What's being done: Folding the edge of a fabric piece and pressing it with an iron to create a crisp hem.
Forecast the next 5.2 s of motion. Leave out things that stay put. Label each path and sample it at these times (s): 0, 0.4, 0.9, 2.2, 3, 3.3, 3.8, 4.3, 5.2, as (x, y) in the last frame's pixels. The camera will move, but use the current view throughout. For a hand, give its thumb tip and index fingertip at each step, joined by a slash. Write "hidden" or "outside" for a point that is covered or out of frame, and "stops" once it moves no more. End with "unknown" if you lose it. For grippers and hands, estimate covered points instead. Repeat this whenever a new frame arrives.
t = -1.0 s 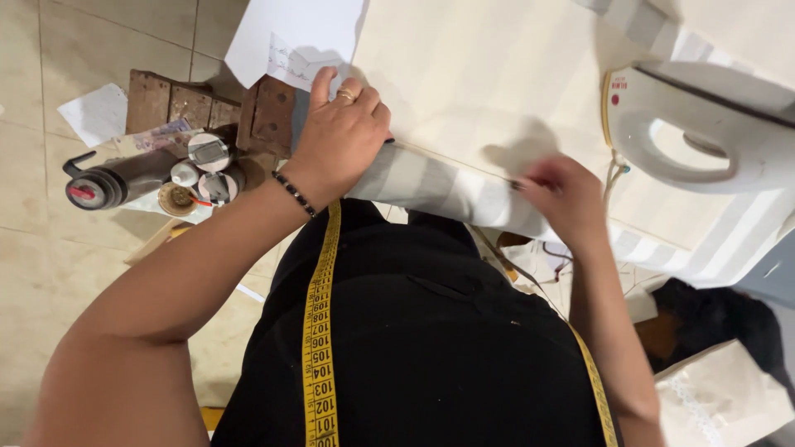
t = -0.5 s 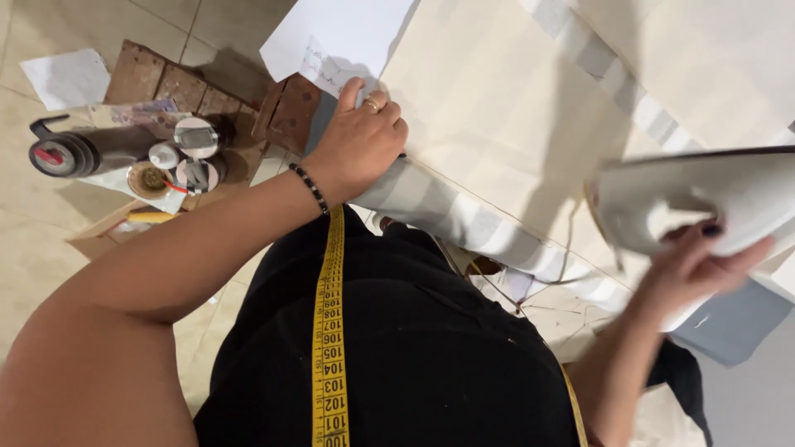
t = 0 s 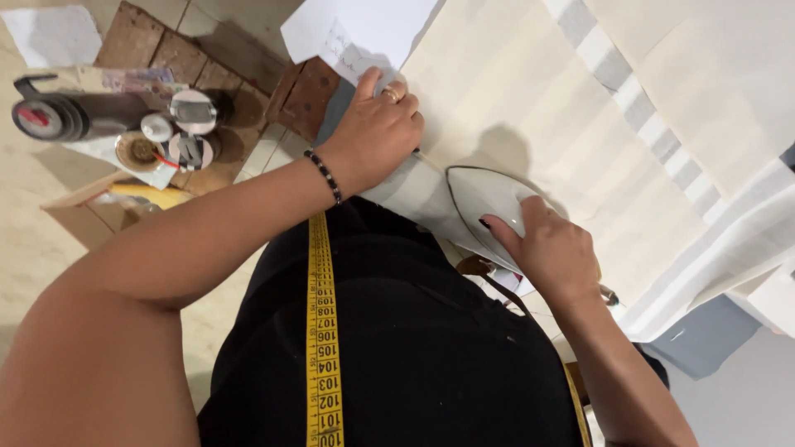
white clothes iron: (515, 223) (504, 206) (495, 201) (485, 190) (476, 185) (476, 186) (480, 188) (477, 188) (452, 168)
left hand: (395, 126)/(394, 139) (409, 152)/(398, 138) (386, 124)/(371, 127) (388, 105)/(373, 117) (378, 136)/(365, 125) (375, 120)/(370, 122) (360, 101)/(357, 117) (352, 99)/(356, 118) (353, 108)/(354, 108)
right hand: (488, 224)/(532, 220) (464, 209)/(514, 210) (457, 199)/(504, 205) (444, 192)/(490, 196) (433, 184)/(480, 192) (433, 186)/(480, 194) (440, 188)/(492, 188) (427, 188)/(479, 191) (396, 165)/(449, 172)

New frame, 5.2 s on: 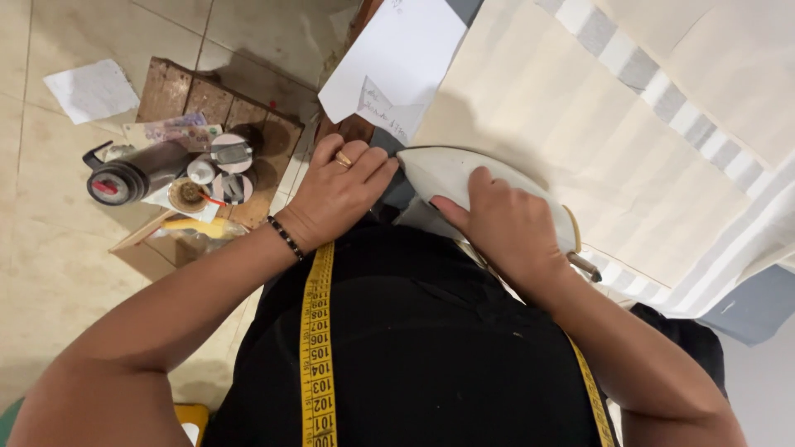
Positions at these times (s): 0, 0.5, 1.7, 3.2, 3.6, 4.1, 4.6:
white clothes iron: (487, 199) (509, 206) (691, 381) (751, 298) stops
left hand: (392, 163)/(392, 162) (404, 187)/(407, 163) (433, 218)/(470, 175) (447, 339)/(454, 319) (726, 436)/(749, 416) (698, 361)/(742, 360) (557, 248)/(596, 244)
right hand: (434, 203)/(485, 203) (463, 208)/(512, 205) outside/(786, 413) (792, 365)/(784, 364) (714, 303)/(725, 304) (703, 301)/(722, 297) (657, 282)/(653, 275)

